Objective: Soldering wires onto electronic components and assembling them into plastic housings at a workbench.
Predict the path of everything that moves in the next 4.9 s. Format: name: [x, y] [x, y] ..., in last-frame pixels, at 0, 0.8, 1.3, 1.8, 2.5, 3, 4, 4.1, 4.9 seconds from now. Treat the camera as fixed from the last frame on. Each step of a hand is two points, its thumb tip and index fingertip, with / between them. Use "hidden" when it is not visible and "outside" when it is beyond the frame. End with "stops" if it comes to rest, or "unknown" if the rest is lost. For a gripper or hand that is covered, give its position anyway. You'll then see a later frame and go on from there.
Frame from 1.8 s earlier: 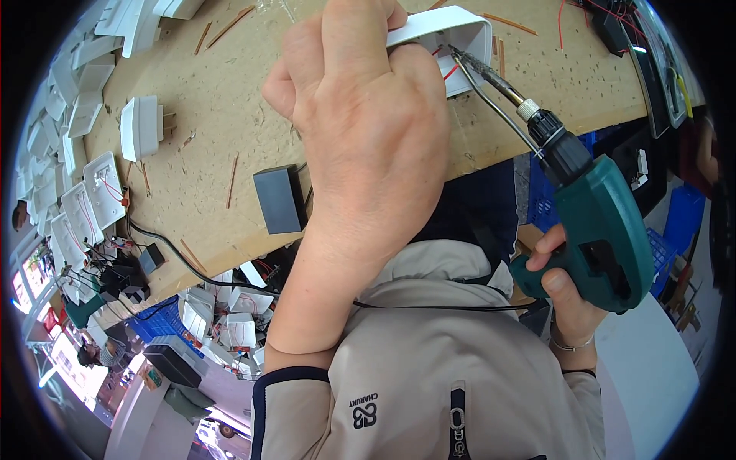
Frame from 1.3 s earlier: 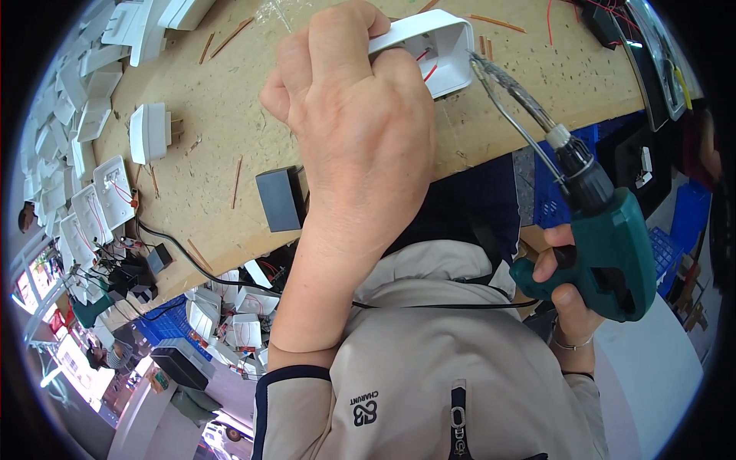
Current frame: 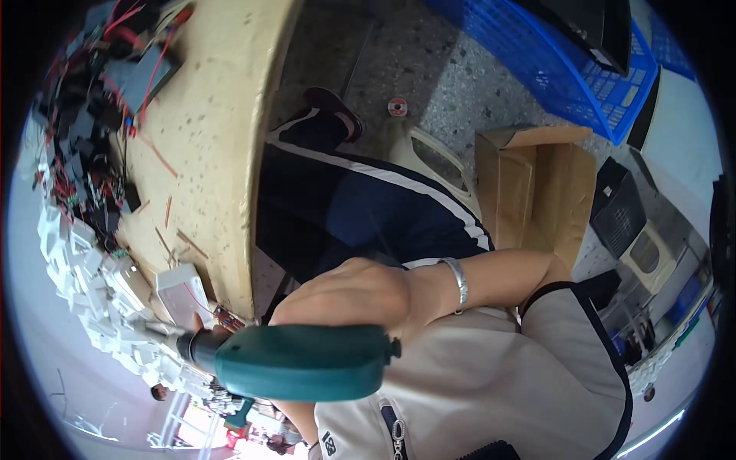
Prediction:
green soldering gun: [293, 361] [174, 442] [176, 432] [205, 416] [216, 379] [216, 365] [209, 342] [213, 330] [255, 259]
thin silver solder wire: hidden [237, 379] [260, 333] [325, 224] [321, 244] [318, 211] [331, 182] [313, 255] hidden
left hand: [205, 333]/[198, 321] [176, 330]/[177, 314] [213, 355]/[195, 334] [259, 403]/[191, 377] [319, 351]/[207, 317] [308, 355]/[189, 318] [315, 308]/[221, 282] [318, 313]/[229, 284] [226, 331]/[209, 338]
right hand: [333, 360]/[287, 316] [236, 424]/[206, 405] [225, 428]/[207, 404] [436, 177]/[430, 150] [359, 137]/[353, 123] [355, 110]/[359, 100] [392, 119]/[392, 117] [398, 180]/[389, 173] [302, 333]/[242, 191]

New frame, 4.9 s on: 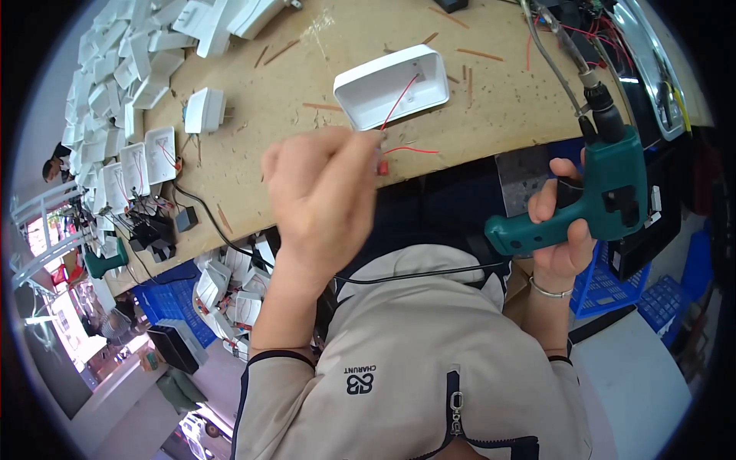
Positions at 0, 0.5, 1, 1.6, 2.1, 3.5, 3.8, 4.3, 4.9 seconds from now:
green soldering gun: [609, 184] [553, 145] [534, 125] [585, 181] [567, 221] [584, 217] [584, 211] [530, 89] [598, 195]
white plastic housing: [391, 86] [391, 86] [391, 86] [406, 82] [414, 78] stops
black capacitor with circuit board and red wires: hidden [302, 177] [302, 174] [300, 173] [303, 174] [317, 164] [321, 169] stops
left hand: [373, 159]/[375, 141] [413, 169]/[426, 145] [415, 169]/[421, 147] [397, 109]/[396, 100] [396, 85]/[393, 79] [400, 87]/[397, 90] [402, 84]/[401, 77] [414, 92]/[411, 86] [401, 84]/[400, 77]
right hand: [584, 227]/[574, 145] [540, 192]/[513, 109] [526, 175]/[466, 132] [547, 234]/[546, 147] [526, 261]/[539, 204] [550, 260]/[554, 199] [548, 253]/[551, 192] [537, 110]/[489, 71] [570, 251]/[557, 171]

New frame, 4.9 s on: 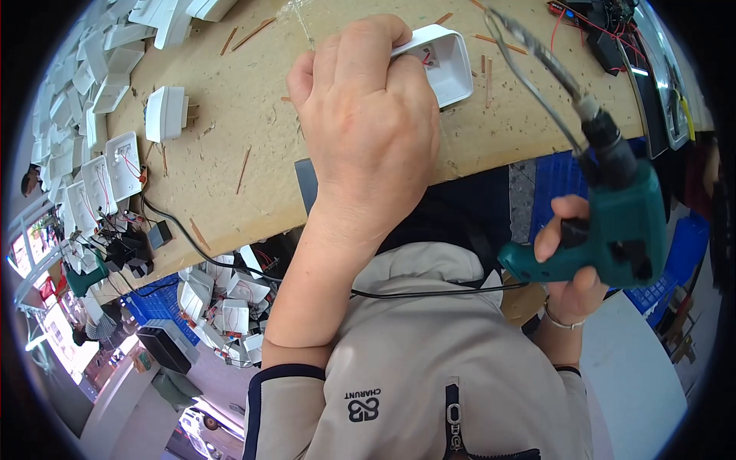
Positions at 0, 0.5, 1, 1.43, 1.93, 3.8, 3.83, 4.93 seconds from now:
green soldering gun: [621, 224] [591, 236] [581, 227] [577, 220] stops
right hand: [588, 283]/[578, 187] [550, 289]/[561, 210] [534, 278]/[548, 207] [533, 271]/[554, 200] [527, 266]/[557, 203] [521, 262]/[554, 208] [520, 261]/[553, 209] [523, 271]/[552, 195]

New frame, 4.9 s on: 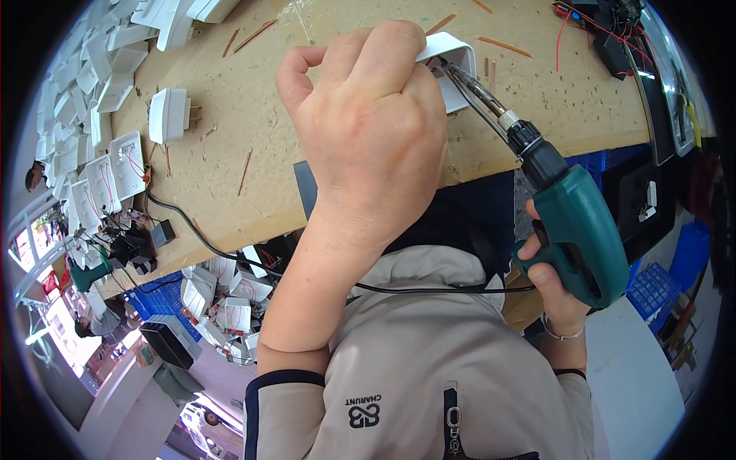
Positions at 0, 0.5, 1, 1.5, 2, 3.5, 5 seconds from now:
green soldering gun: [577, 227] [577, 229] [576, 228] [593, 255] [615, 254] [615, 216] [628, 232]
white plastic housing: [438, 67] [437, 68] [437, 67] [436, 67] [449, 87] [79, 250] hidden
right hand: [523, 279]/[555, 201] [524, 280]/[552, 202] [521, 282]/[552, 203] [539, 304]/[556, 223] [575, 289]/[593, 210] [586, 248]/[595, 175] [601, 257]/[618, 194]

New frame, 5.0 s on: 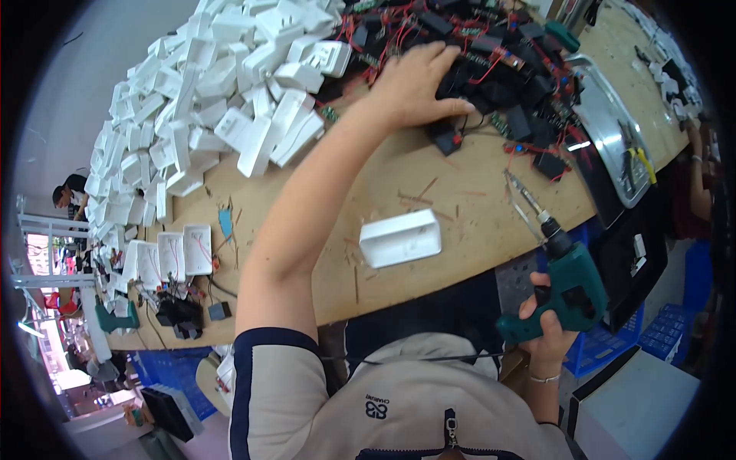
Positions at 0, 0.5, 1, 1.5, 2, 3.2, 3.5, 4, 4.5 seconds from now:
green soldering gun: [570, 287] [579, 280] [578, 276] [568, 272] [564, 275] [522, 271] [506, 271] [492, 268] [515, 261]
black capacitor with circuit board and red wires: hidden hidden [299, 113] [335, 223] [251, 266] [270, 242] [304, 264] [324, 269] [322, 270]
left hand: [461, 110]/[454, 53] [421, 119]/[424, 91] [275, 163]/[276, 141] [289, 264]/[289, 264] [280, 265]/[289, 260] [336, 272]/[335, 264] [368, 283]/[368, 280] [398, 276]/[403, 265] [411, 275]/[419, 267]
right hand: [547, 310]/[561, 265] [556, 301]/[566, 259] [553, 302]/[567, 254] [543, 303]/[551, 247] [541, 309]/[544, 248] [504, 308]/[496, 247] [497, 308]/[482, 245] [496, 293]/[462, 247] [518, 286]/[481, 243]

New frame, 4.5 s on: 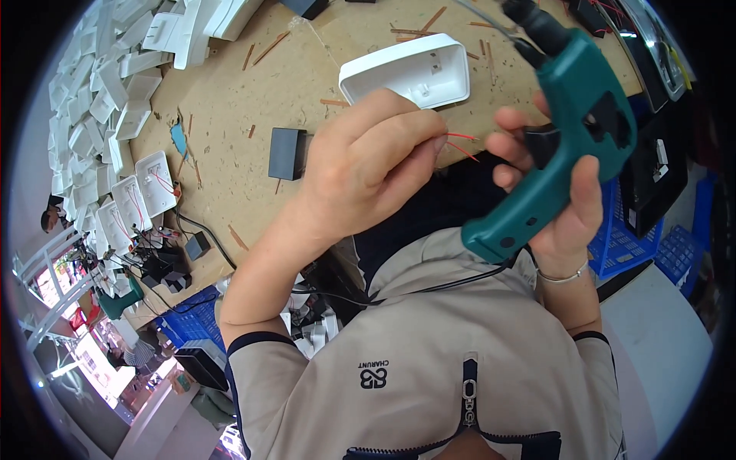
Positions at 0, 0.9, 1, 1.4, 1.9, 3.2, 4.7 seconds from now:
green soldering gun: [581, 121] [559, 114] [560, 107] [554, 91] [571, 89] [590, 217] [586, 181]
white plastic housing: [405, 74] [405, 74] [405, 74] [406, 72] [396, 66] [418, 63] [423, 60]
left hand: [429, 141]/[441, 125] [440, 155]/[446, 141] [438, 153]/[440, 138] [423, 124]/[429, 110] [436, 122]/[440, 108] [422, 77]/[418, 65] [428, 77]/[421, 62]
right hand: [595, 157]/[524, 95] [576, 167]/[496, 88] [577, 161]/[497, 84] [575, 114]/[505, 59] [589, 123]/[517, 60] [557, 272]/[558, 202] [556, 242]/[562, 185]

